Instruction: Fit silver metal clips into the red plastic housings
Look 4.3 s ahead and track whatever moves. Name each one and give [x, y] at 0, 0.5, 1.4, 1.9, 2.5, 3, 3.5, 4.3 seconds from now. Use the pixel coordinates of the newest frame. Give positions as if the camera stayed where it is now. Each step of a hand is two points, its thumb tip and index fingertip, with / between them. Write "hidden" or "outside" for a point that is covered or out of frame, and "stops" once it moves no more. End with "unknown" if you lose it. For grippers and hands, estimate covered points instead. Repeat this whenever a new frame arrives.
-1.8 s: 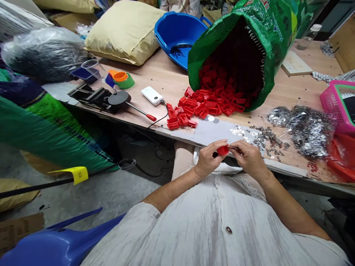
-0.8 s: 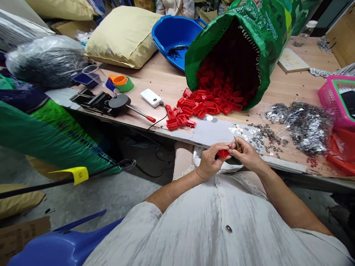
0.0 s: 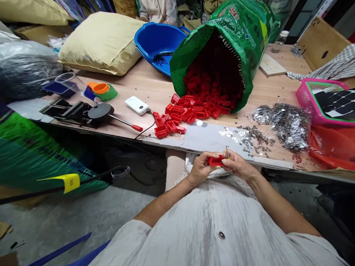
red plastic housing: [216, 161] [210, 154] [208, 151] [211, 152] stops
small screwdriver: [227, 153] [236, 131] [237, 132] [227, 146] [230, 145] hidden hidden [227, 149]
left hand: [222, 169]/[218, 158] [215, 159]/[211, 151] [213, 155]/[209, 145] [217, 154]/[216, 147] [217, 156]/[214, 143] [216, 155]/[213, 139] [216, 154]/[216, 141] [218, 156]/[215, 146]
right hand: [223, 161]/[225, 159] [235, 133]/[233, 133] [229, 134]/[230, 134] [218, 148]/[219, 146] [222, 148]/[221, 146] [221, 157]/[215, 156] [220, 159]/[216, 157] [223, 152]/[218, 146]

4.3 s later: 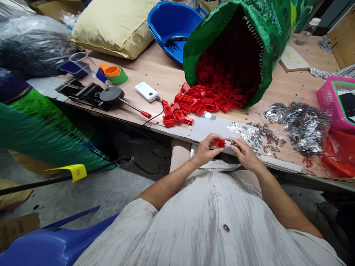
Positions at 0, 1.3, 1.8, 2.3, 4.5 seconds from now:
small screwdriver: [235, 145] [224, 146] hidden hidden [246, 140]
left hand: [225, 150]/[223, 140] [219, 147]/[223, 141] [220, 142]/[216, 145] [219, 142]/[222, 144] [198, 115]/[195, 114]
right hand: [230, 147]/[226, 141] [226, 147]/[222, 147] [227, 152]/[222, 141] [227, 153]/[221, 143] [243, 140]/[242, 139]

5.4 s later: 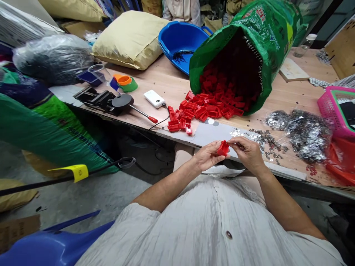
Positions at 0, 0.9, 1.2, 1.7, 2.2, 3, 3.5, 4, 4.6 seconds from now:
red plastic housing: [223, 149] [224, 154] [225, 158] [226, 153] [227, 162] [224, 156] [223, 152] [224, 148] [222, 145]
small screwdriver: [237, 145] [244, 145] [239, 148] [243, 152] [241, 160] [243, 146] [246, 148] [243, 149] [239, 150]
left hand: [221, 142]/[224, 144] [224, 147]/[223, 147] [228, 151]/[225, 151] [232, 159]/[231, 149] [229, 166]/[231, 160] [227, 161]/[226, 152] [225, 154]/[223, 145] [226, 151]/[228, 140] [227, 152]/[226, 143]
right hand: [232, 144]/[228, 144] [233, 148]/[232, 148] [229, 154]/[233, 153] [232, 153]/[237, 153] [231, 161]/[233, 159] [240, 148]/[240, 147] [239, 149]/[239, 148] [231, 156]/[229, 155] [236, 152]/[230, 147]

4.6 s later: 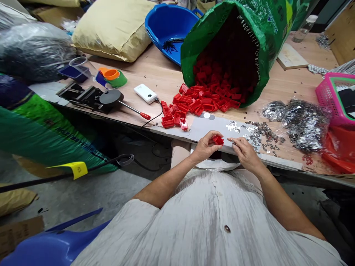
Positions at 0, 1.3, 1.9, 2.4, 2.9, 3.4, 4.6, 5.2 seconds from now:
red plastic housing: [218, 140] [218, 138] [218, 145] [217, 155] hidden hidden hidden hidden
red plastic housing: [184, 125] [184, 125] [184, 125] [184, 125] [184, 125] [184, 126] [216, 145] [218, 146]
small screwdriver: [236, 143] [226, 143] hidden hidden hidden [252, 134] [230, 145] [239, 144]
left hand: [223, 147]/[222, 137] [221, 145]/[224, 139] [217, 138]/[217, 142] [218, 148]/[214, 153] [216, 154]/[212, 151] [189, 132]/[185, 124] [219, 146]/[220, 141] [218, 148]/[222, 143]
right hand: [233, 146]/[227, 141] [226, 144]/[222, 144] [225, 150]/[219, 140] [233, 147]/[227, 145] [250, 135]/[248, 134] [248, 134]/[248, 134] [225, 144]/[222, 143] [229, 144]/[225, 142]

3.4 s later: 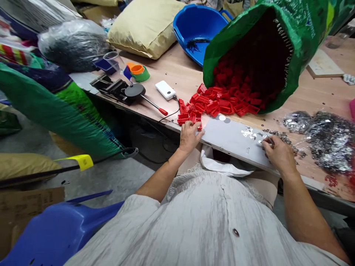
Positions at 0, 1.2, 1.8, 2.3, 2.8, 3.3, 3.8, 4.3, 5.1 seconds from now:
red plastic housing: [199, 126] [233, 149] [234, 151] [237, 157] [239, 161] [231, 151] [231, 150] [233, 151] [233, 147]
small screwdriver: [269, 143] [246, 151] [256, 151] [252, 151] [252, 158] [263, 140] hidden hidden [255, 144]
left hand: [203, 131]/[200, 123] [234, 151]/[236, 145] [233, 152]/[238, 148] [238, 157]/[244, 154] [243, 167]/[244, 159] [233, 157]/[229, 147] [233, 156]/[229, 146] [236, 157]/[232, 146] [234, 148]/[234, 138]
right hand: [264, 142]/[265, 142] [241, 149]/[238, 148] [246, 150]/[240, 148] [240, 153]/[246, 153] [244, 161]/[247, 160] [256, 142]/[255, 140] [256, 137]/[255, 137] [257, 137]/[256, 138] [245, 147]/[245, 145]

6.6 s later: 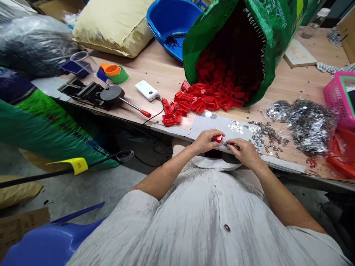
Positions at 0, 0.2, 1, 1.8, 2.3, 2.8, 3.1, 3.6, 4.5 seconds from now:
red plastic housing: [218, 138] [218, 138] [215, 139] [219, 148] [211, 155] hidden hidden hidden hidden
red plastic housing: hidden hidden [168, 121] [168, 121] [168, 121] [168, 121] [168, 121] [173, 125] [205, 140]
small screwdriver: [233, 145] [233, 145] [230, 144] hidden hidden hidden [252, 125] [253, 126] [232, 138]
left hand: [221, 145]/[226, 138] [221, 144]/[226, 138] [221, 146]/[221, 138] [217, 142]/[217, 146] [215, 154]/[212, 152] [206, 150]/[206, 150] [170, 126]/[166, 117] [173, 128]/[173, 125] [208, 145]/[207, 142]
right hand: [229, 146]/[225, 144] [229, 145]/[224, 144] [228, 145]/[225, 143] [227, 149]/[220, 144] [253, 135]/[252, 132] [249, 127]/[250, 127] [249, 126]/[250, 126] [247, 129]/[248, 128] [225, 138]/[225, 139]

